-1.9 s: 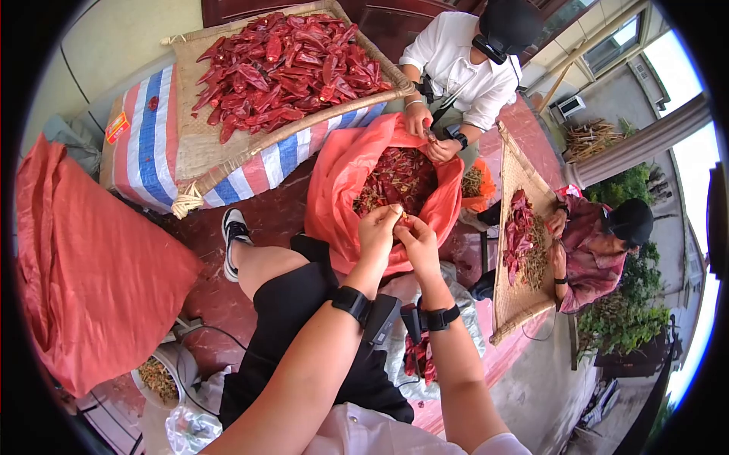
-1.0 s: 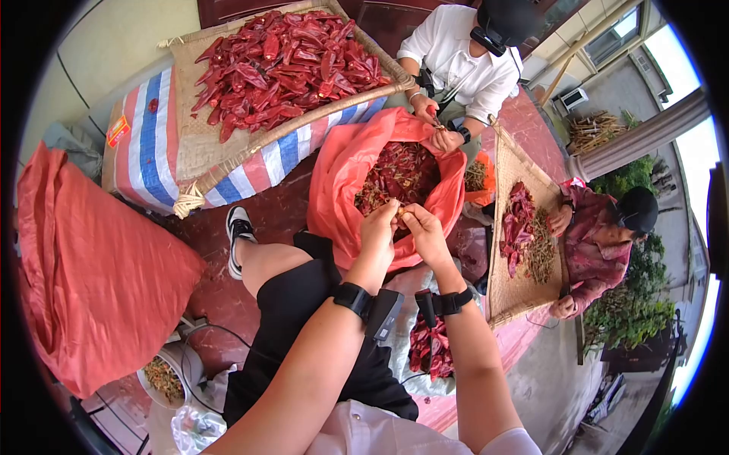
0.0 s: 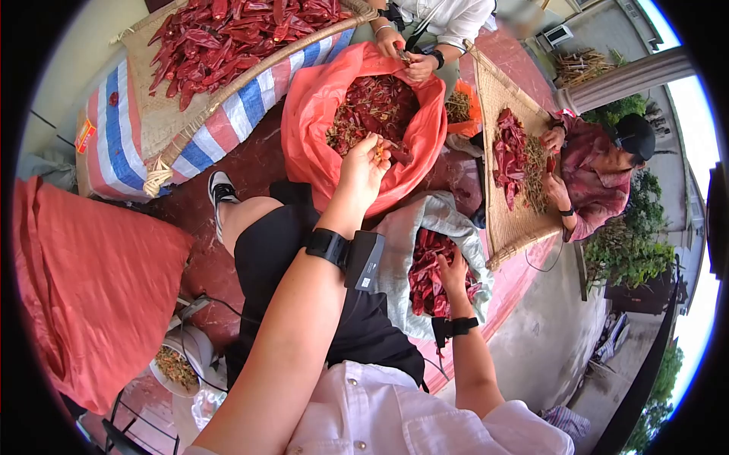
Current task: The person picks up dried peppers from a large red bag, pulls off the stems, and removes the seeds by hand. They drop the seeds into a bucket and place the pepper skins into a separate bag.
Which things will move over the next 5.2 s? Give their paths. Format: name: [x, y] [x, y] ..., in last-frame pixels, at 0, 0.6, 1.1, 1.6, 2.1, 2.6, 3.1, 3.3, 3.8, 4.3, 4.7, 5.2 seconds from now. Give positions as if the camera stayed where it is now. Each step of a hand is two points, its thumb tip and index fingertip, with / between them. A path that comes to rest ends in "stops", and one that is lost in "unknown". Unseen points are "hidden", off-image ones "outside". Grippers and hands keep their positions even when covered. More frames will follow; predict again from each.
left hand: [372, 135]/[376, 139] [371, 138]/[382, 137] [386, 143]/[391, 141] [384, 142]/[386, 147] [369, 135]/[376, 141] [368, 139]/[369, 135] [388, 150]/[386, 149] [383, 154]/[380, 155] [380, 157]/[372, 161] [391, 159]/[385, 161] [395, 164]/[388, 165] [396, 162]/[384, 160]
right hand: [439, 256]/[453, 245] [400, 154]/[399, 145] [393, 149]/[391, 146] [393, 150]/[392, 146] [395, 146]/[385, 153] [402, 157]/[390, 153] [403, 156]/[400, 153] [400, 156]/[397, 155] [395, 162]/[391, 162] [409, 162]/[403, 158] [411, 165]/[406, 160] [404, 167]/[399, 159]

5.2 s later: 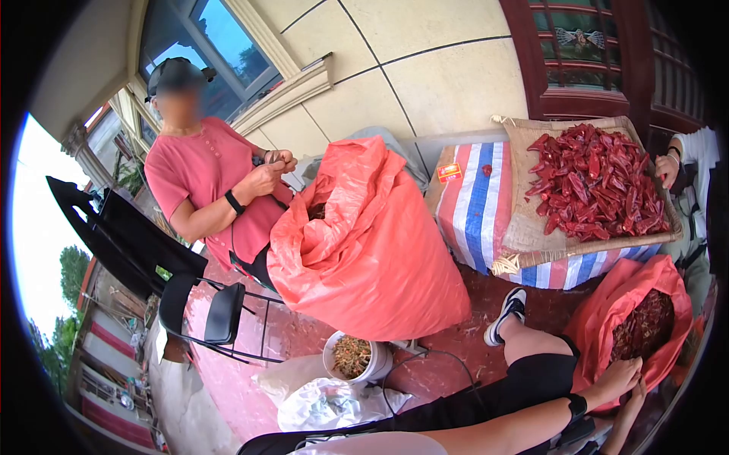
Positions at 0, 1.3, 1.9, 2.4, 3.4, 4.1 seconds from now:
left hand: [637, 374]/[633, 369] [635, 373]/[631, 373] [638, 370]/[635, 366] [635, 346]/[632, 348] [636, 372]/[638, 374] [628, 396]/[629, 392]
right hand: [634, 383]/[635, 374] [638, 380]/[639, 372] [638, 378]/[638, 370] [640, 377]/[642, 370] [635, 392]/[628, 396] [631, 402]/[629, 402]

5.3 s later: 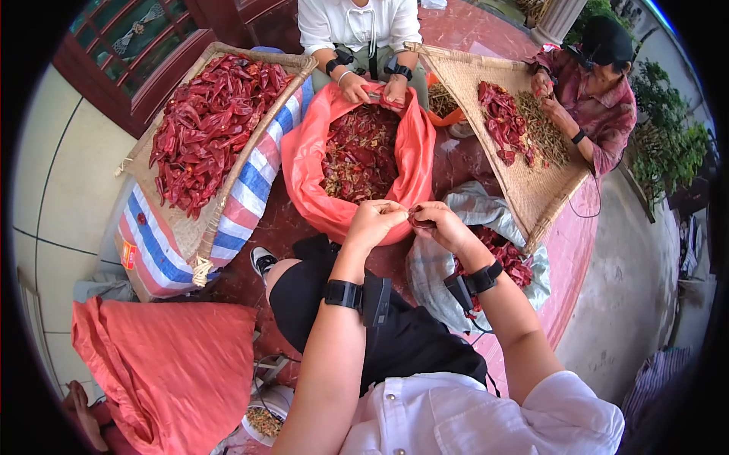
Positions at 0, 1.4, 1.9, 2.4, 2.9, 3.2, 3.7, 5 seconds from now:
handful of pepper stems and seeds: hidden hidden hidden [370, 207] [325, 205] [314, 192] [310, 181] hidden
left hand: [404, 212]/[405, 212] [408, 218]/[405, 217] [397, 201]/[400, 204] [365, 198]/[366, 196] [321, 194]/[318, 188] [309, 187]/[307, 185] [294, 173]/[302, 171] [331, 170]/[335, 168]
right hand: [416, 214]/[418, 220] [418, 224]/[420, 228] [414, 208]/[410, 214] [486, 257]/[490, 251] [435, 215]/[431, 204] [371, 188]/[367, 183] [356, 221]/[343, 217] [386, 169]/[386, 167]

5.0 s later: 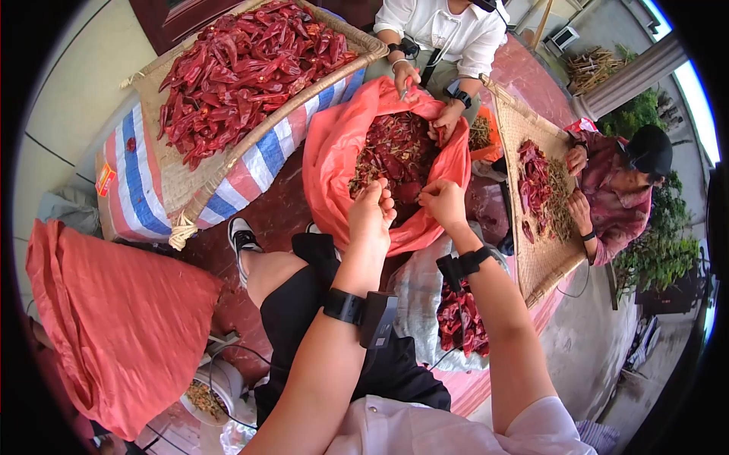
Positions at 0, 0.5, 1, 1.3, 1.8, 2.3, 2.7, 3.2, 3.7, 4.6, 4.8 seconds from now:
long dried red pepper with pale patch: [410, 200] [398, 176] [416, 189] [407, 183] [415, 184] [406, 178] [392, 176] [442, 215] [435, 223] [442, 232] [431, 238]
left hand: [377, 181]/[381, 180] [410, 195]/[412, 200] [413, 197]/[417, 203] [412, 202]/[409, 211] [418, 209]/[416, 211] [413, 198]/[410, 210] [400, 192]/[406, 201] [437, 239]/[440, 250] [435, 247]/[434, 250] [434, 245]/[431, 257] [427, 244]/[421, 256]
right hand: [424, 196]/[424, 194] [417, 199]/[418, 196] [437, 206]/[430, 185] [428, 210]/[421, 190] [429, 216]/[427, 203] [419, 206]/[427, 206] [413, 197]/[410, 197] [449, 243]/[445, 249] [440, 250]/[441, 246] [460, 255]/[459, 226] [443, 247]/[429, 227]

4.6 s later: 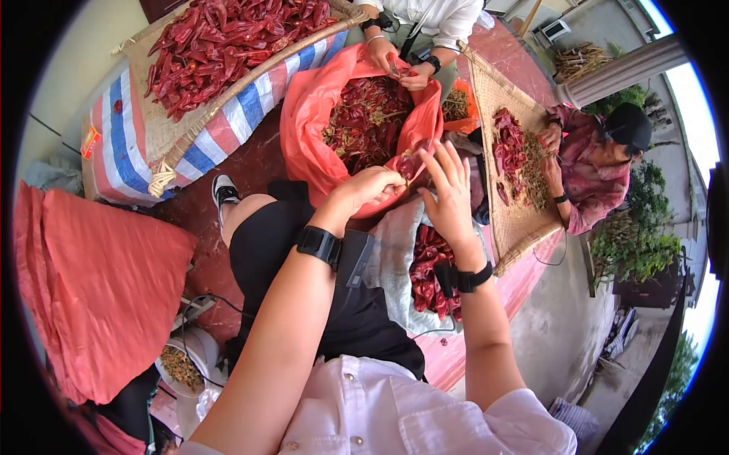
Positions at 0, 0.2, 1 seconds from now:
long dried red pepper with pale patch: [410, 166] [399, 169] [395, 159]
left hand: [402, 178]/[399, 190] [395, 177]/[388, 188] [384, 152]/[377, 166]
right hand: [428, 189]/[425, 157] [411, 179]/[396, 157] [402, 166]/[400, 155]

